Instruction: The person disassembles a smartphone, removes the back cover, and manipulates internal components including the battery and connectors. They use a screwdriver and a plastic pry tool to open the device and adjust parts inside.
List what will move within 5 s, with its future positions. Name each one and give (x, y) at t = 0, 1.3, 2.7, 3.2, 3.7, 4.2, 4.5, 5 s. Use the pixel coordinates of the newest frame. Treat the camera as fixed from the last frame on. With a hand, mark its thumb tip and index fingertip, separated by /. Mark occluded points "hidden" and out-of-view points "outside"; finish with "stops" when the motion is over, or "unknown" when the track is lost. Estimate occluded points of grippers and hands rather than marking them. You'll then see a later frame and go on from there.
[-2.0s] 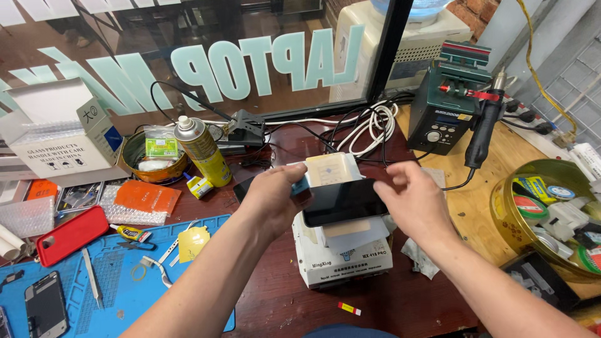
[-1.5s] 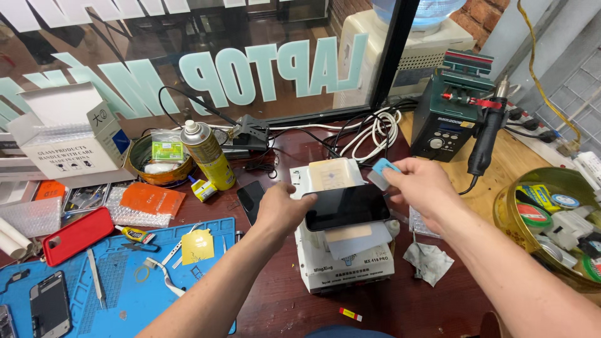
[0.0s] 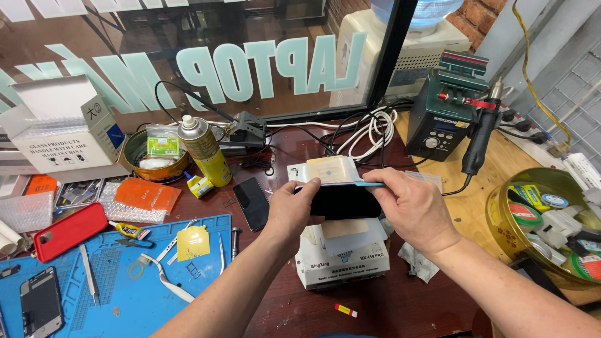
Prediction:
purple smartphone: (342, 201) (342, 202) (334, 205) (334, 203) (335, 204) (343, 202) (342, 201) (292, 159)
small blue pry tool: (368, 184) (364, 177) (343, 190) (346, 187) (348, 191) (344, 175) (347, 166) (348, 192)
left hand: (317, 180)/(318, 190) (317, 183)/(319, 195) (324, 183)/(319, 195) (324, 183)/(320, 194) (325, 182)/(320, 195) (325, 184)/(321, 195) (324, 183)/(322, 192) (256, 156)/(265, 159)
right hand: (375, 187)/(369, 177) (369, 185)/(369, 176) (351, 195)/(345, 184) (355, 194)/(349, 181) (355, 197)/(349, 184) (347, 179)/(345, 173) (348, 172)/(347, 164) (347, 195)/(345, 183)

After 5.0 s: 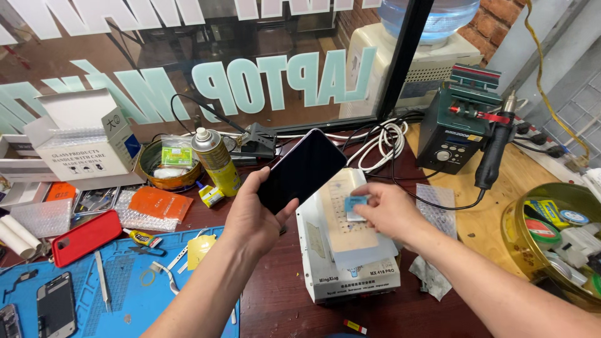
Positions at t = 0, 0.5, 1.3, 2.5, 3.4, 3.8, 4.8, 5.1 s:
purple smartphone: (300, 173) (358, 156) (321, 197) (307, 177) (310, 185) (314, 182) (312, 172) (306, 161)
left hand: (265, 169)/(274, 172) (320, 164)/(329, 177) (333, 155)/(364, 179) (292, 135)/(296, 147) (304, 143)/(309, 152) (309, 140)/(306, 146) (307, 129)/(304, 131) (316, 128)/(283, 103)
right hand: (355, 210)/(352, 197) (345, 135)/(368, 105) (298, 245)/(288, 155) (338, 202)/(301, 145) (326, 184)/(311, 162) (335, 172)/(325, 164) (335, 181)/(324, 172) (337, 195)/(332, 187)

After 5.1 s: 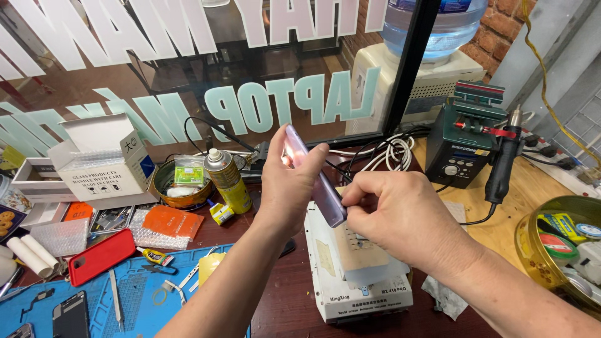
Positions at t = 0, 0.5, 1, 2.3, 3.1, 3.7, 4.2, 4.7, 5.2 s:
purple smartphone: (316, 178) (342, 197) (334, 193) (348, 193) (350, 191) (314, 201) (320, 220) (352, 229) (355, 233)
small blue pry tool: (365, 235) (365, 235) (365, 235) (365, 235) (365, 235) (365, 235) (387, 206) (415, 233) hidden
left hand: (325, 146)/(293, 124) (353, 167)/(322, 137) (328, 153)/(318, 138) (311, 152)/(345, 158) (314, 148)/(345, 158) (280, 185)/(287, 180) (279, 211)/(282, 206) (320, 231)/(309, 212) (323, 238)/(308, 227)
right hand: (347, 211)/(342, 203) (354, 197)/(360, 197) (335, 199)/(328, 178) (382, 176)/(357, 163) (348, 218)/(357, 162) (387, 210)/(382, 195) (385, 206)/(387, 198) (416, 227)/(411, 223) (402, 254)/(400, 243)

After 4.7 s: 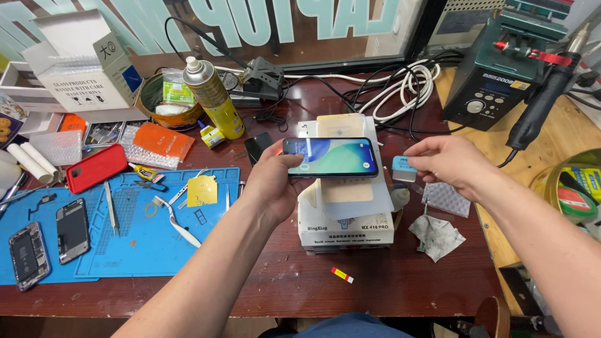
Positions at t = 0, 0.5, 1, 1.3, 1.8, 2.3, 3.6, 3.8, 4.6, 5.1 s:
purple smartphone: (330, 157) (333, 161) (328, 161) (328, 161) (328, 161) (332, 159) (321, 156) stops
gold screwdriver with purple cap: (397, 221) (397, 221) (397, 221) (397, 221) (397, 221) (397, 211) (350, 121) (336, 121) hidden hidden
left hand: (299, 157)/(292, 138) (303, 166)/(291, 153) (260, 171)/(263, 172) (222, 219)/(223, 220) (273, 135)/(272, 133) (313, 191)/(319, 138) (299, 115)/(309, 130) (299, 116)/(310, 125) (287, 106)/(307, 123) (291, 108)/(311, 126)
right hand: (409, 162)/(406, 158) (387, 188)/(388, 178) (391, 137)/(392, 130) (391, 130)/(391, 123) (446, 191)/(449, 195) (389, 221)/(398, 221) (355, 127)/(387, 85) (345, 131)/(365, 89) (320, 131)/(328, 123) (318, 137)/(322, 125)

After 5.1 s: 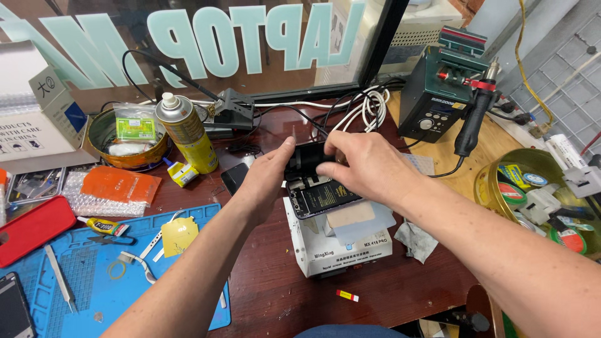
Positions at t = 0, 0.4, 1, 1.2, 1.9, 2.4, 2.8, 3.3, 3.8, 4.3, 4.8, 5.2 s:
gold screwdriver with purple cap: hidden hidden (340, 153) (343, 148) (353, 130) (339, 122) (348, 122) (358, 123) stops
left hand: (290, 140)/(307, 155) (294, 139)/(306, 144) (296, 132)/(306, 139) (298, 134)/(306, 137) (296, 135)/(306, 135) (299, 136)/(307, 139) (299, 137)/(304, 141) stops
right hand: (327, 166)/(329, 154) (329, 161)/(327, 153) (333, 161)/(328, 147) (333, 161)/(325, 152) (357, 119)/(355, 106) (343, 113)/(344, 99) (352, 112)/(353, 98) (365, 112)/(364, 101) (368, 114)/(365, 104) (364, 114)/(360, 105) stops

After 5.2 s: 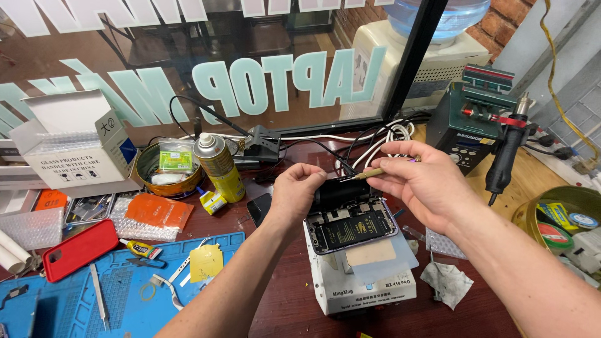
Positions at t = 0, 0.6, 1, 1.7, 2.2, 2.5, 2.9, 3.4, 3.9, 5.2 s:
gold screwdriver with purple cap: (377, 171) (379, 171) (382, 171) (385, 171) (384, 171) (386, 171) (376, 187) (368, 197) (368, 196) hidden
right hand: (385, 158)/(382, 150) (387, 158)/(383, 150) (388, 158)/(384, 149) (391, 159)/(389, 150) (392, 158)/(387, 150) (388, 158)/(386, 148) (370, 183)/(366, 169) (359, 193)/(355, 181) (361, 192)/(358, 180) (345, 197)/(345, 189)

